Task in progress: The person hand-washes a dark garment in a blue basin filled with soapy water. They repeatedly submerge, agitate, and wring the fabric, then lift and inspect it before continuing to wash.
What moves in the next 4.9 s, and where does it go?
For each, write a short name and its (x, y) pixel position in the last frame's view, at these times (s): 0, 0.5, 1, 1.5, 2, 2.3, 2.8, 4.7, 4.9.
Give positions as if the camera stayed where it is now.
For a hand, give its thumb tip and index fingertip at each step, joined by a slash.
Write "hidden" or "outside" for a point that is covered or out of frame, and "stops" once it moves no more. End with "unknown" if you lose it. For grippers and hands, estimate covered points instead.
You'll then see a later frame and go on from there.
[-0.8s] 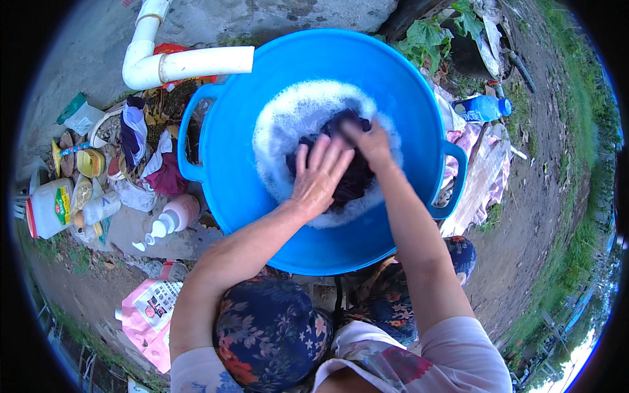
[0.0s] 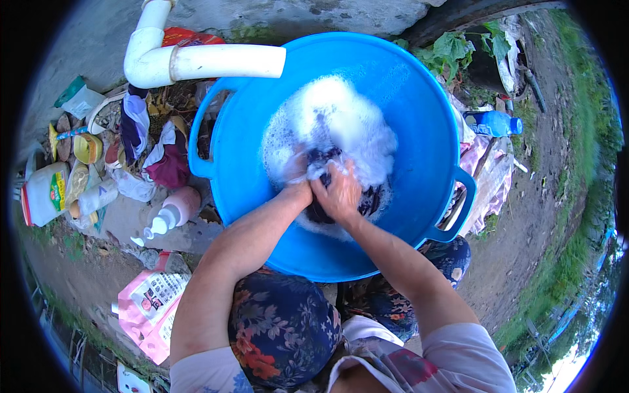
dark purple garment: (334, 187) (354, 150) (344, 177) (338, 196) (346, 193) (367, 158) (344, 182) (352, 166) (336, 187)
left hand: (318, 167)/(313, 144) (332, 184)/(351, 145) (319, 187)/(321, 158) (321, 185)/(324, 161) (322, 170)/(326, 155) (328, 184)/(351, 147) (319, 174)/(323, 146) (333, 171)/(349, 136) (323, 203)/(337, 167)
right hand: (318, 171)/(329, 158) (383, 121)/(389, 120) (322, 143)/(335, 140) (318, 150)/(328, 143) (332, 142)/(347, 135) (374, 122)/(374, 118) (335, 123)/(345, 117) (368, 130)/(366, 135) (341, 195)/(349, 169)

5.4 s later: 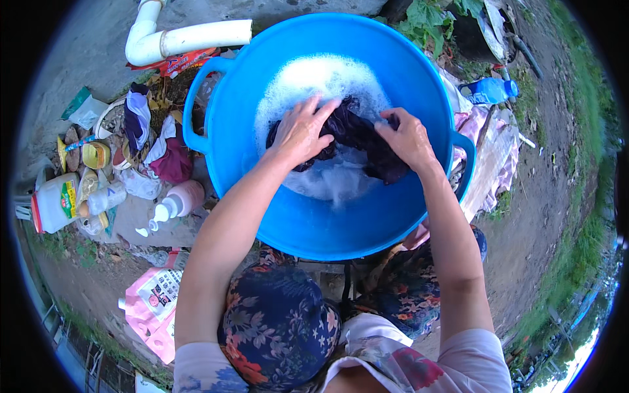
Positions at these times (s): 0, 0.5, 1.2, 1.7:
dark purple garment: (349, 133) (325, 153) (454, 94) (357, 118)
left hand: (322, 134)/(328, 107) (325, 115)/(324, 111) (328, 140)/(339, 110) (322, 127)/(324, 104)
right hand: (376, 130)/(382, 116) (351, 147)/(352, 131) (582, 109)/(569, 68) (406, 145)/(402, 122)

